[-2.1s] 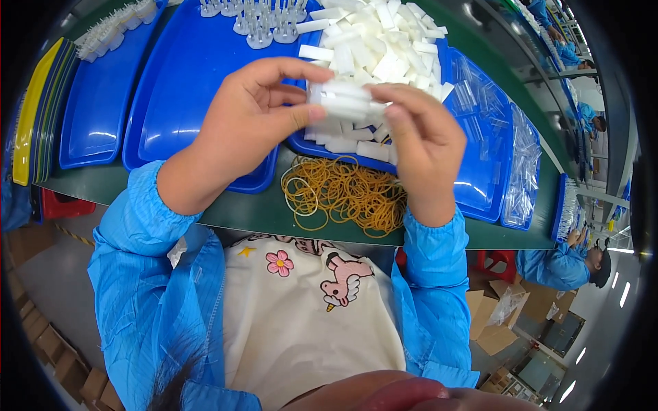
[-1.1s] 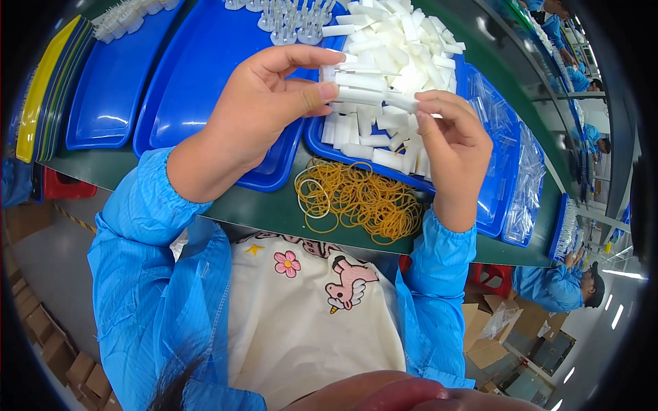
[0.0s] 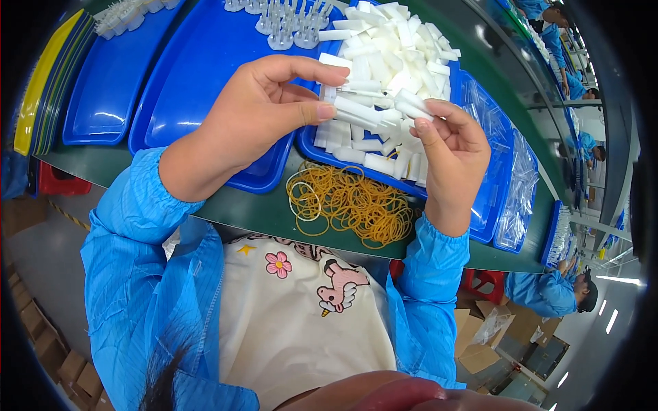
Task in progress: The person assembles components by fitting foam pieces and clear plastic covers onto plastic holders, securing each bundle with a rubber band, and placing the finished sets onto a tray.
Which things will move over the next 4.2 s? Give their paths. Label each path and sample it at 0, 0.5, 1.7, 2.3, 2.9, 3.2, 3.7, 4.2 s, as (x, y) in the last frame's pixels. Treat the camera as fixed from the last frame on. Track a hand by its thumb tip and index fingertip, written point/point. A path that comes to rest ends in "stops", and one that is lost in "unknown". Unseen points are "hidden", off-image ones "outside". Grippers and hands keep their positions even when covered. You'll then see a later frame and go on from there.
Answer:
plastic pin holder with foam pieces: (354, 105) (359, 128) (358, 128) (353, 143) (349, 151) (354, 151) (347, 144) (346, 149)
white foam piece: (413, 107) (378, 129) hidden hidden hidden hidden hidden hidden
clear plastic cover: hidden hidden (436, 159) (397, 153) (393, 160) (383, 157) (375, 150) hidden
left hand: (326, 115)/(341, 83) (330, 143)/(355, 107) (328, 141)/(352, 107) (327, 163)/(349, 130) (322, 163)/(351, 137) (332, 173)/(359, 143) (325, 192)/(348, 139) (312, 194)/(333, 150)
right hand: (421, 123)/(430, 103) (384, 147)/(394, 120) (444, 178)/(451, 165) (405, 172)/(420, 147) (397, 176)/(411, 151) (381, 176)/(396, 151) (358, 167)/(406, 138) (330, 184)/(387, 146)

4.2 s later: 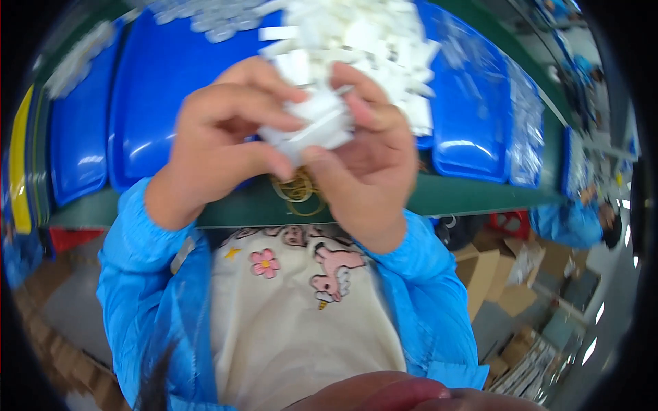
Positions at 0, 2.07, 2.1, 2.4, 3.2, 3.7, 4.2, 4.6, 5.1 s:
plastic pin holder with foam pieces: (311, 125) (322, 111) (322, 112) (325, 116) (324, 118) (314, 126) (308, 86) (324, 105) (328, 84)
clear plastic cover: hidden (395, 108) (393, 109) (388, 113) (363, 114) (336, 128) hidden hidden hidden
left hand: (289, 182)/(296, 131) (306, 149)/(315, 94) (306, 150)/(316, 95) (308, 151)/(324, 99) (312, 156)/(330, 112) (297, 178)/(314, 119) (291, 124)/(297, 47) (291, 104)/(313, 68) (297, 103)/(308, 66)
right hand: (307, 165)/(353, 110) (399, 125)/(409, 94) (397, 126)/(408, 95) (389, 129)/(407, 99) (366, 126)/(381, 87) (322, 147)/(358, 102) (447, 82)/(456, 51) (471, 109)/(476, 93) (419, 88)/(429, 71)

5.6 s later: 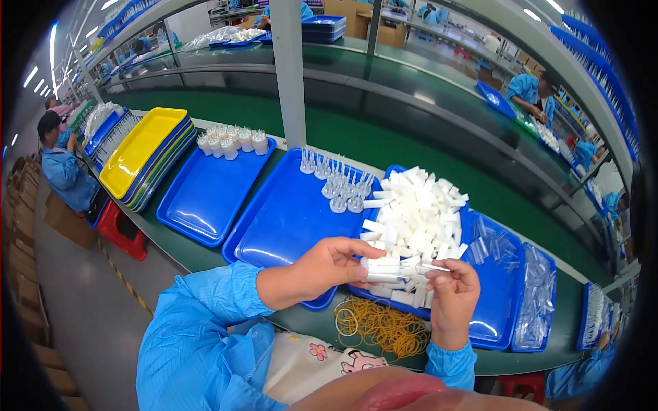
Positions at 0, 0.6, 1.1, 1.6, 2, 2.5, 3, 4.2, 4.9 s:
plastic pin holder with foam pieces: (382, 269) (375, 267) (378, 271) (377, 279) (379, 277) (369, 278) (370, 278) (376, 285) (371, 257)
clear plastic cover: (433, 269) (422, 267) (413, 273) (409, 281) (400, 279) (398, 283) (398, 282) (393, 284) hidden
left hand: (366, 273)/(381, 253) (358, 273)/(370, 254) (359, 280)/(373, 257) (363, 290)/(383, 267) (366, 289)/(382, 270) (359, 285)/(363, 281) (360, 287)/(359, 283) (364, 308)/(376, 282) (361, 273)/(363, 226)
right hand: (438, 278)/(447, 260) (428, 277)/(436, 259) (418, 283)/(423, 265) (416, 286)/(421, 269) (401, 290)/(409, 270) (394, 298)/(402, 280) (397, 297)/(406, 280) (383, 298)/(404, 278) (471, 253)/(481, 232)

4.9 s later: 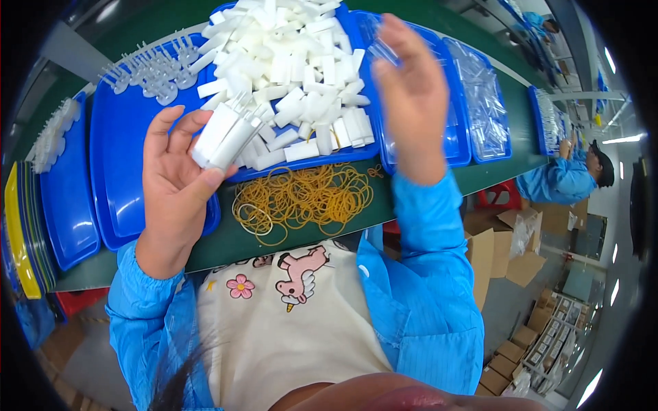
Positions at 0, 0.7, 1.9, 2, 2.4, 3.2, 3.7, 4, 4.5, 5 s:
plastic pin holder with foam pieces: (224, 138) (249, 148) (239, 150) (240, 150) (251, 155) (254, 167) (251, 164) (250, 163) (240, 138) (234, 137)
clear plastic cover: hidden (386, 90) (304, 127) (306, 129) (310, 131) (290, 151) (277, 149) hidden hidden hidden
blue tray of loose clear covers: (416, 90) (416, 90) (416, 90) (416, 90) (416, 90) (416, 90) (416, 90) (416, 90) (416, 90) (422, 140)
left hand: (220, 171)/(193, 105) (224, 157)/(234, 124) (214, 166)/(220, 144) (215, 169)/(220, 146) (238, 178)/(249, 139) (247, 205)/(257, 161) (249, 201)/(239, 169) (251, 204)/(239, 173) (219, 159)/(216, 137) (205, 147)/(209, 132)
right hand: (381, 66)/(386, 34) (398, 103)/(395, 87) (319, 140)/(314, 108) (321, 138)/(315, 108) (321, 146)/(322, 116) (298, 167)/(288, 137) (276, 171)/(290, 133) (265, 181)/(275, 139) (362, 36)/(360, 15) (384, 85)/(386, 64)

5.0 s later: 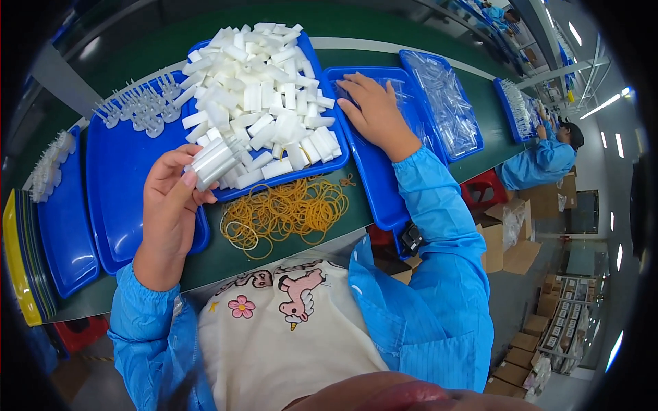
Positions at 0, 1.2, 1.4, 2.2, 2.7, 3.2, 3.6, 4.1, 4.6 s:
plastic pin holder with foam pieces: (214, 162) (195, 150) (199, 147) (229, 171) (235, 180) (239, 183) (240, 186) (244, 191) (239, 198)
clear plastic cover: hidden hidden hidden (347, 144) (302, 156) (301, 158) (294, 167) (295, 170) (290, 176)
blue tray of loose clear covers: (383, 146) (371, 115) (373, 108) stops
left hand: (190, 172)/(193, 160) (182, 169)/(183, 135) (181, 166)/(184, 134) (208, 192)/(210, 157) (219, 200)/(220, 168) (230, 212)/(225, 181) (235, 214)/(232, 177) (237, 220)/(243, 184) (230, 220)/(244, 193)
right hand: (344, 103)/(344, 84) (376, 86)/(375, 72) (386, 111)/(380, 94) (363, 139)/(364, 128) (321, 148)/(313, 138) (316, 155)/(308, 142) (304, 170)/(300, 152) (308, 173)/(308, 156) (304, 171)/(303, 157)

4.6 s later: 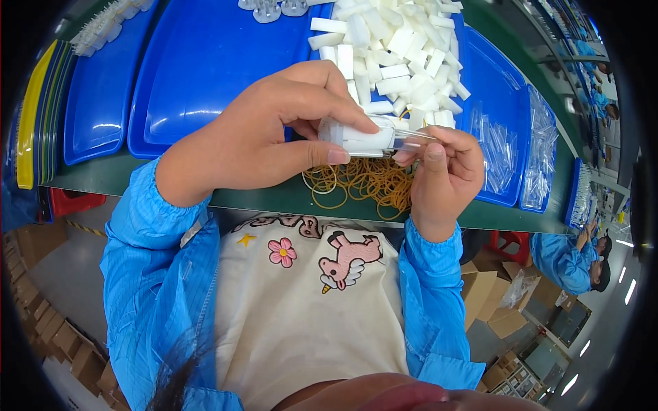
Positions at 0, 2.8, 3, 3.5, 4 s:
plastic pin holder with foam pieces: (360, 137) (345, 110) (342, 114) (336, 111) (343, 105)
bunch of clear plastic covers: (540, 152) (533, 137) (524, 127) hidden hidden
left hand: (333, 155)/(370, 135) (317, 124)/(313, 100) (315, 128)/(311, 102) (309, 134)/(309, 106) (320, 129)/(318, 103)
right hand: (432, 147)/(436, 133) (546, 104)/(537, 106) (536, 91)/(528, 93) (521, 46)/(521, 55) (506, 62)/(501, 45)

